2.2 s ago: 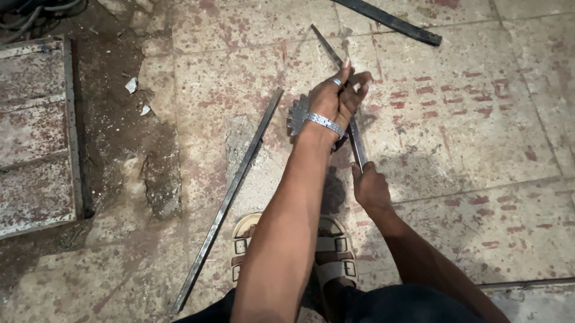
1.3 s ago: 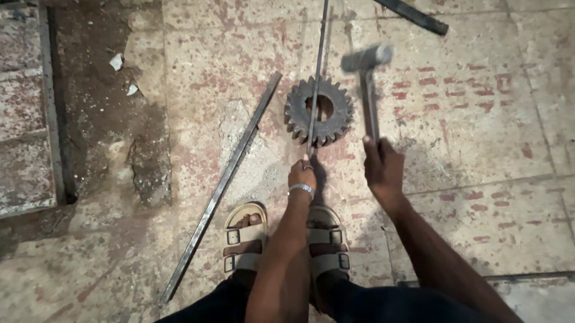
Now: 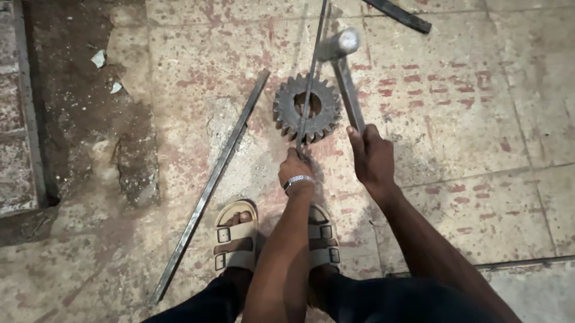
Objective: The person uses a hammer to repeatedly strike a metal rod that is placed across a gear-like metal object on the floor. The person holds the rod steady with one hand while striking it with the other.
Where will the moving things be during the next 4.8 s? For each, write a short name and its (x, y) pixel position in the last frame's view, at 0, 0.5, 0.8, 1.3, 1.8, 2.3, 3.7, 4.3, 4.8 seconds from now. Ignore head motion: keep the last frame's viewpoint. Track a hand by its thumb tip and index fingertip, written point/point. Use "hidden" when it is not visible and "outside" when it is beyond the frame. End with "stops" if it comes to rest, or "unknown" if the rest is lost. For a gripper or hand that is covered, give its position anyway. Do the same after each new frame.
metal-handled hammer: (348, 90) (336, 118) (343, 110) (343, 121) (348, 140) (347, 142) (347, 137) (334, 94) (343, 114)
thin metal rod: (312, 74) (309, 75) (315, 73) (308, 75) (328, 43) (333, 32) (330, 42) (316, 61) (304, 111)
left hand: (299, 156)/(297, 157) (305, 154)/(296, 158) (306, 155)/(302, 157) (307, 134)/(321, 149) (334, 59)/(351, 59) (337, 41)/(355, 39) (335, 55)/(354, 56) (317, 96)/(330, 101) (293, 193)/(292, 208)
right hand: (353, 133)/(362, 146) (346, 149)/(358, 158) (346, 144)/(355, 151) (343, 151)/(353, 156) (342, 159)/(350, 161) (342, 158)/(352, 163) (342, 147)/(352, 152) (337, 134)/(348, 133) (338, 142)/(346, 149)

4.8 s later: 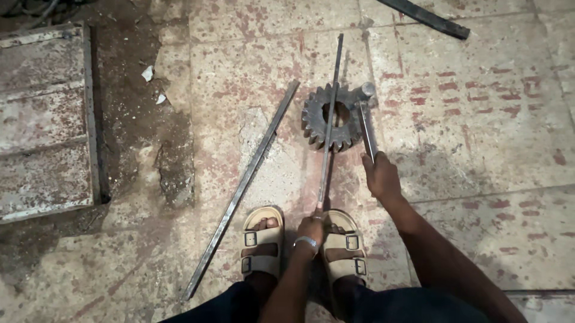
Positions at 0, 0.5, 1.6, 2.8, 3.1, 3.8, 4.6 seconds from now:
metal-handled hammer: (367, 127) (374, 99) (374, 135) (374, 147) (385, 108) (378, 88) (369, 143)
thin metal rod: (330, 126) (326, 136) (322, 169) (324, 182) (321, 184) (321, 181) (330, 138)
left hand: (319, 205)/(318, 221) (315, 211)/(313, 232) (310, 246)/(311, 259) (301, 265)/(294, 263) (260, 277)/(251, 290) (264, 277)/(257, 296) (329, 198)/(345, 196)
right hand: (363, 154)/(372, 162) (371, 136)/(379, 145) (382, 164)/(390, 181) (375, 172)/(388, 178) (384, 147)/(392, 159) (372, 131)/(374, 139) (368, 155)/(366, 172)

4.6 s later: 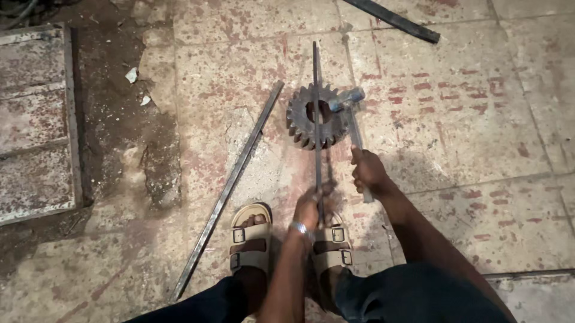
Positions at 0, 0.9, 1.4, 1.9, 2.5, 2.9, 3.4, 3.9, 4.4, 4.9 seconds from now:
metal-handled hammer: (355, 135) (351, 160) (354, 195) (349, 157) (353, 151) (348, 132) (359, 148) (374, 99) (355, 116) (355, 127)
thin metal rod: (318, 130) (340, 67) (341, 61) (334, 73) (333, 76) (328, 110) (317, 135) (324, 105) (324, 107) (325, 110)
left hand: (318, 188)/(333, 186) (346, 69)/(357, 81) (349, 59)/(361, 70) (335, 85)/(351, 90) (335, 92)/(351, 96) (341, 158)/(349, 161) (312, 209)/(320, 218) (317, 171)/(321, 179) (317, 179)/(323, 191) (315, 181)/(318, 196)
right hand: (354, 147)/(352, 163) (349, 152)/(350, 170) (350, 151)/(348, 173) (354, 142)/(351, 164) (353, 141)/(348, 163) (351, 143)/(348, 166) (363, 160)/(363, 182) (371, 138)/(371, 148) (360, 145)/(371, 157) (359, 152)/(369, 164)

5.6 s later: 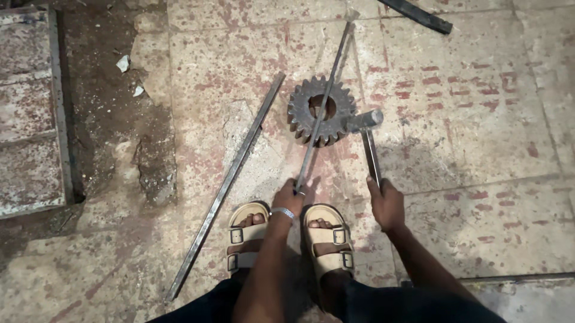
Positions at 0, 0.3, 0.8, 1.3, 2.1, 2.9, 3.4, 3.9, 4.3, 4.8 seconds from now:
metal-handled hammer: (370, 153) (361, 176) (364, 128) (344, 109) (344, 109) (348, 106) (346, 119) (345, 129) (356, 201) (357, 202)
thin metal rod: (323, 108) (326, 83) (326, 56) (309, 74) (309, 105) (315, 94) (316, 101) (328, 120) (340, 91) (338, 88)
left hand: (306, 188)/(296, 183) (305, 137)/(302, 124) (313, 104)/(306, 98) (309, 71)/(314, 74) (307, 108)/(299, 98) (308, 164)/(317, 169) (311, 170)/(319, 171) (333, 141)/(345, 152) (345, 95)/(364, 102) (336, 91)/(370, 98)
right hand: (368, 178)/(376, 193) (360, 199)/(364, 204) (357, 160)/(357, 174) (343, 138)/(352, 143) (343, 137)/(353, 141) (344, 136)/(352, 145) (341, 146)/(348, 156) (349, 155)/(342, 156) (347, 158)/(351, 156) (343, 164)/(350, 158)

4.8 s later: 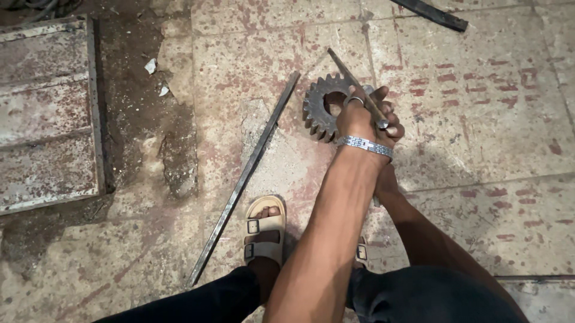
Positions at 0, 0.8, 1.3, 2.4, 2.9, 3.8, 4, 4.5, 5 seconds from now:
metal-handled hammer: (376, 201) (368, 131) (375, 121) (375, 116) (373, 110) (376, 127) (373, 136) stops
thin metal rod: (355, 85) (332, 116) (331, 139) (340, 166) (335, 168) (329, 162) (332, 116) (350, 57) (356, 39)
left hand: (352, 88)/(385, 93) (322, 190)/(327, 194) (318, 219)/(317, 217) (325, 253)/(321, 250) (322, 261)/(320, 258) (324, 249)/(321, 246) (333, 186)/(331, 180) (354, 82)/(369, 82) (360, 49)/(373, 50)
right hand: (362, 163)/(369, 158) (362, 156)/(370, 168) (372, 148)/(382, 162) (377, 144)/(392, 149) (374, 138)/(388, 142) (377, 152)/(384, 160) (368, 160)/(376, 172) stops

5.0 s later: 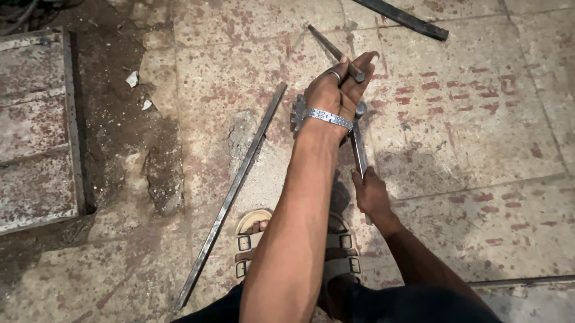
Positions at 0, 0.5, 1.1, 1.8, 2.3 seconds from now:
metal-handled hammer: (358, 148) (359, 150) (358, 148) (358, 146) (336, 138)
thin metal rod: (334, 51) (335, 50) (320, 91) (316, 142) (315, 155)
left hand: (338, 60)/(351, 61) (341, 60)/(355, 60) (323, 143)/(342, 141) (312, 231)/(315, 231) (312, 241)/(311, 243)
right hand: (354, 172)/(361, 179) (353, 171)/(361, 178) (353, 173)/(361, 179) (358, 172)/(365, 180) (346, 161)/(358, 165)

